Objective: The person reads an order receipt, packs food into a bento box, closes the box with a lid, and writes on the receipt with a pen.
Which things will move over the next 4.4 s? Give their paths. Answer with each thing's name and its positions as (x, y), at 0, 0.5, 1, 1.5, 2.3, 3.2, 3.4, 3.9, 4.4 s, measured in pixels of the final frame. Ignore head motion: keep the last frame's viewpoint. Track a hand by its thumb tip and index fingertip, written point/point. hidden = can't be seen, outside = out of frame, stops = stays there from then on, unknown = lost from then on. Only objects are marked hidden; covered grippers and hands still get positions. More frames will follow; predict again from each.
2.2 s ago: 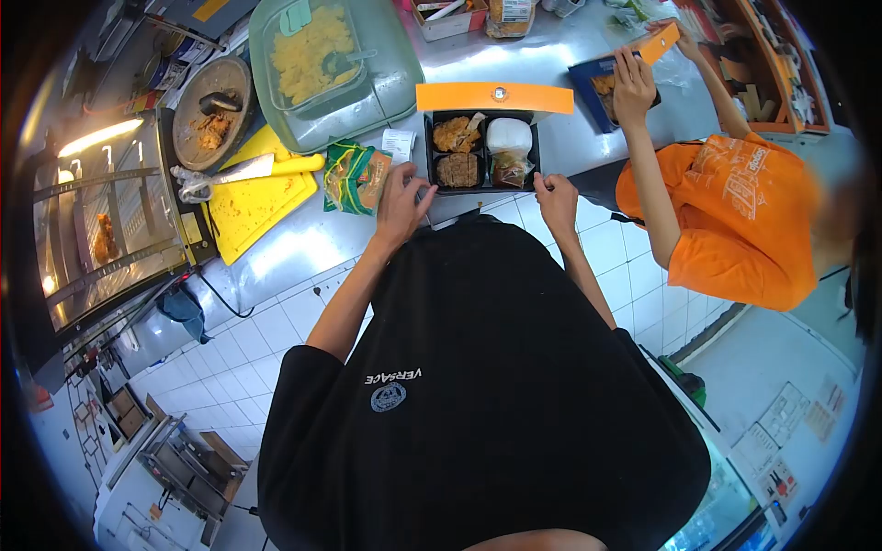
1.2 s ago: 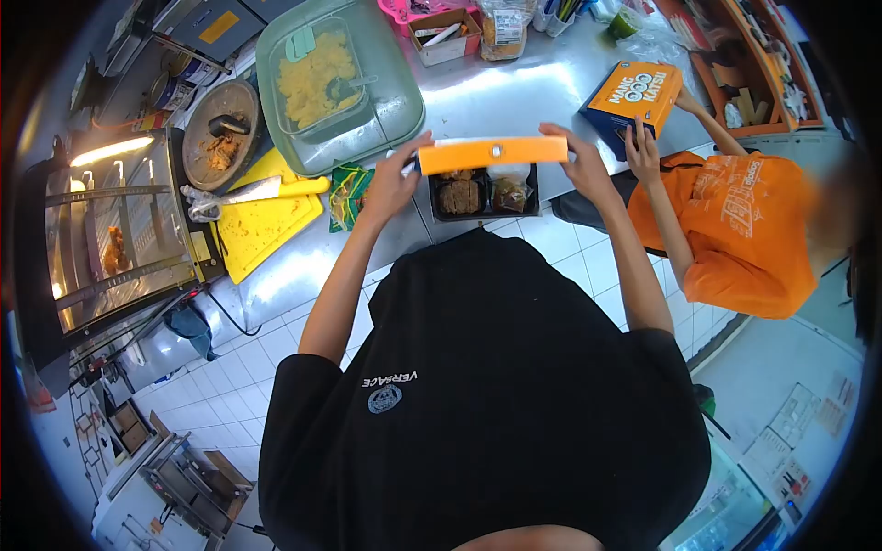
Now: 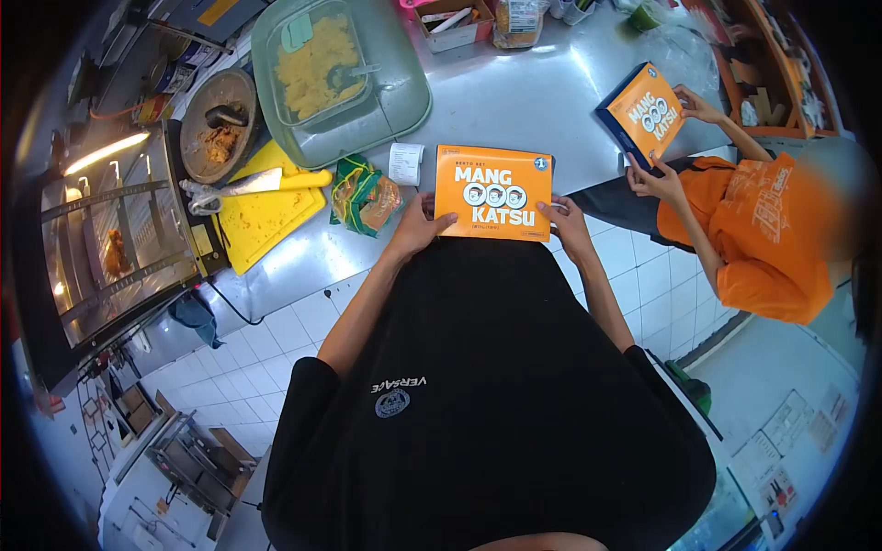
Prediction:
orange and blue Mang Katsu bento box: (493, 193) (494, 194) (496, 187) (488, 186) (492, 182) (508, 169) (514, 170) (504, 164) (494, 179)
left hand: (457, 213)/(438, 195) (456, 219)/(440, 213) (454, 212)/(440, 217) (438, 205)/(430, 203) (438, 199)/(426, 193) (457, 143)/(452, 143) (461, 130)/(460, 133) (448, 131)/(452, 134) (440, 192)/(428, 176)
right hand: (542, 204)/(547, 202) (543, 219)/(543, 227) (553, 212)/(543, 218) (547, 212)/(538, 221) (540, 210)/(541, 219) (570, 189)/(553, 208) (588, 171)/(571, 192) (580, 173)/(572, 189) (549, 211)/(546, 216)

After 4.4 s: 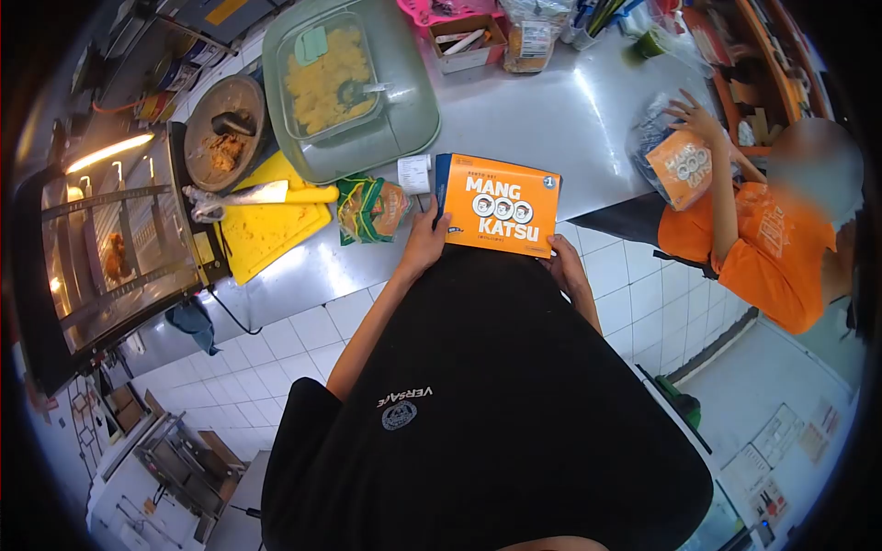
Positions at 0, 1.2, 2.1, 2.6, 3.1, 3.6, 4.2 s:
orange and blue Mang Katsu bento box: (499, 204) (501, 205) (535, 165) (584, 110) stops
white paper receipt: (415, 174) (415, 174) (415, 174) (415, 174) (433, 171) (463, 160) (480, 186)
left hand: (446, 215)/(434, 197) (464, 215)/(450, 189) (502, 154)/(483, 128) (502, 137)/(496, 116) (433, 163)/(400, 159) (469, 162)/(448, 132) (476, 183)/(467, 148)
right hand: (550, 236)/(547, 241) (548, 231)/(549, 220) (514, 192)/(533, 156) (581, 123)/(589, 101) (600, 22)/(599, 23) (530, 100)/(526, 109) (499, 201)/(513, 207)

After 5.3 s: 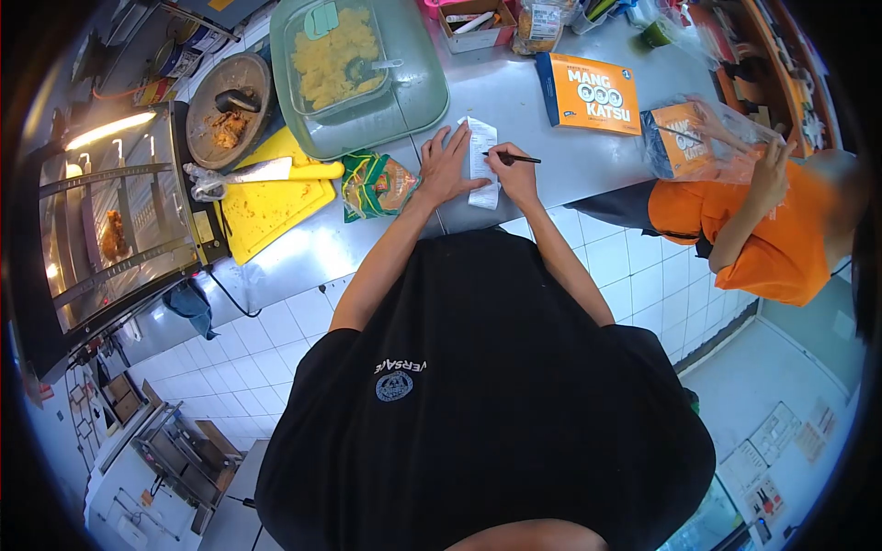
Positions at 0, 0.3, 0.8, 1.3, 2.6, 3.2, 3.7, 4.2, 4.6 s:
black pen: (511, 157) (512, 161) (515, 166) (513, 171) (513, 181) stops
left hand: (487, 184)/(467, 130) (486, 184)/(467, 131) (490, 188)/(468, 132) (489, 194)/(480, 139) (489, 202)/(478, 136) (488, 199)/(479, 148) (490, 199)/(478, 145) (487, 200)/(477, 144) (488, 201)/(483, 150)
right hand: (492, 151)/(492, 152) (492, 156)/(493, 156) (495, 162)/(495, 161) (491, 171)/(492, 169) (493, 173)/(494, 171) (490, 180)/(490, 177) stops

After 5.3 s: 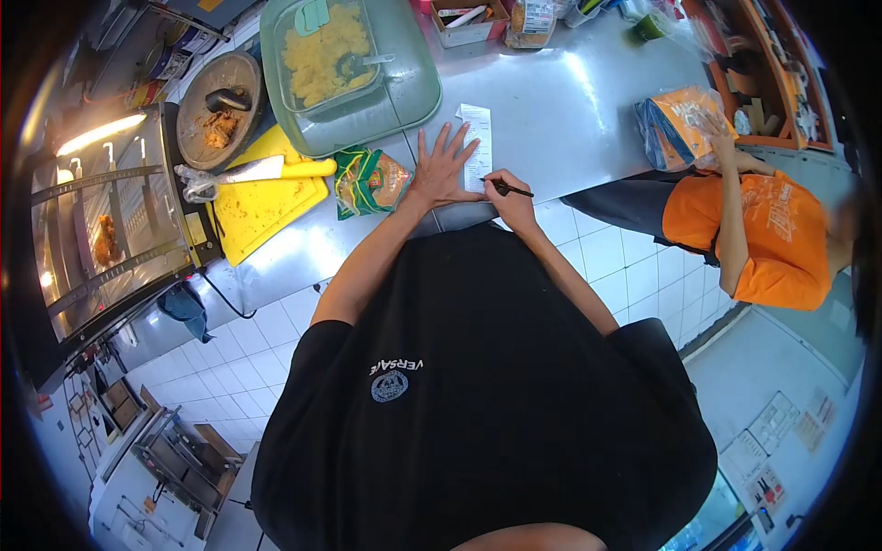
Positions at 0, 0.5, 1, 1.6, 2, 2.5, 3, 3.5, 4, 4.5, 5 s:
white paper receipt: (475, 152) (476, 152) (477, 152) (477, 154) (477, 154) (478, 152) (475, 147) (476, 143) (484, 146) (480, 147) (472, 88)
black pen: (507, 187) (509, 193) (509, 196) (513, 197) (514, 166) (502, 153) stops
right hand: (487, 184)/(487, 182) (488, 191)/(487, 187) (488, 194)/(487, 192) (492, 195)/(492, 194) (495, 185)/(503, 191) (507, 186)/(519, 181) (537, 285)/(540, 286) (544, 274)/(543, 273) (547, 349)/(548, 347) (575, 325)/(573, 323) (542, 254)/(544, 249)

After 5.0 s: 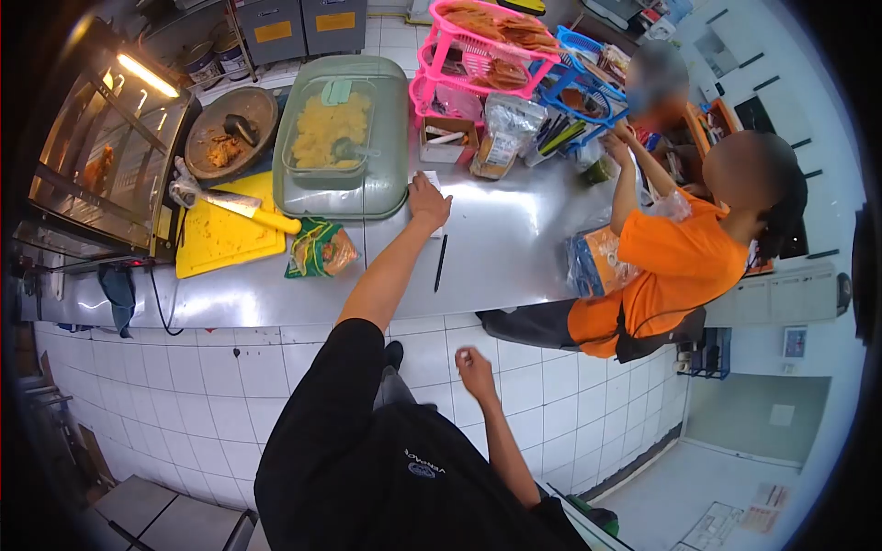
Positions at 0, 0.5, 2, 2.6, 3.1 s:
white paper receipt: (431, 201) (446, 210) hidden hidden hidden
left hand: (450, 199)/(425, 181) (455, 191)/(427, 172) (609, 384)/(606, 380) (649, 299)/(643, 296) (650, 202)/(646, 199)
right hand: (458, 356)/(461, 354) (503, 418)/(503, 419) (618, 446)/(618, 447) (684, 323)/(684, 323) (678, 216)/(677, 217)

